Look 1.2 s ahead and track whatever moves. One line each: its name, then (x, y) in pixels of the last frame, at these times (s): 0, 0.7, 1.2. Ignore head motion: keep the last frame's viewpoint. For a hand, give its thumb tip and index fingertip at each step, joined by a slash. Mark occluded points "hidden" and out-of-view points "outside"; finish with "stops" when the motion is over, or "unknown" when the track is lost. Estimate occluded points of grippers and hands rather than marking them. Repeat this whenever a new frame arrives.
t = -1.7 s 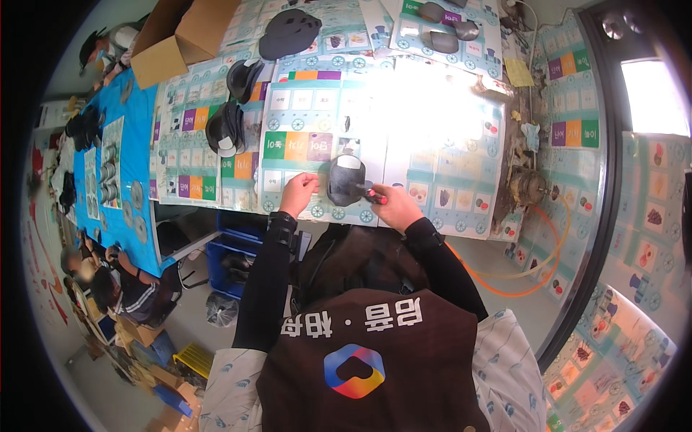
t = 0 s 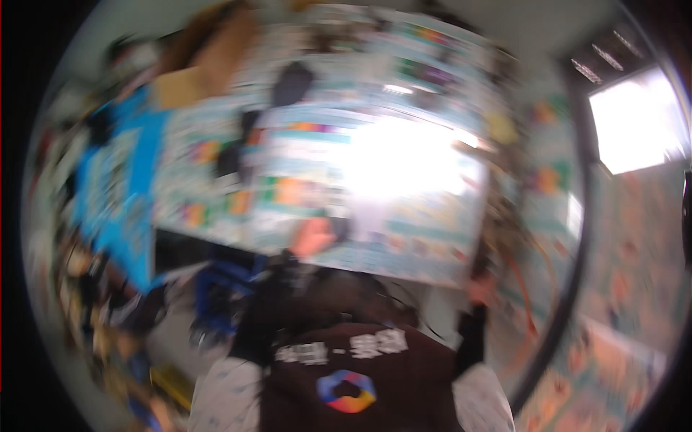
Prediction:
dark gray curved piece with white patch: (336, 225) (166, 249) (146, 229)
left hand: (322, 237)/(317, 236) (165, 261)/(168, 264) (153, 240)/(154, 238)
right hand: (465, 274)/(475, 268) (402, 235)/(403, 224) (266, 241)/(258, 229)

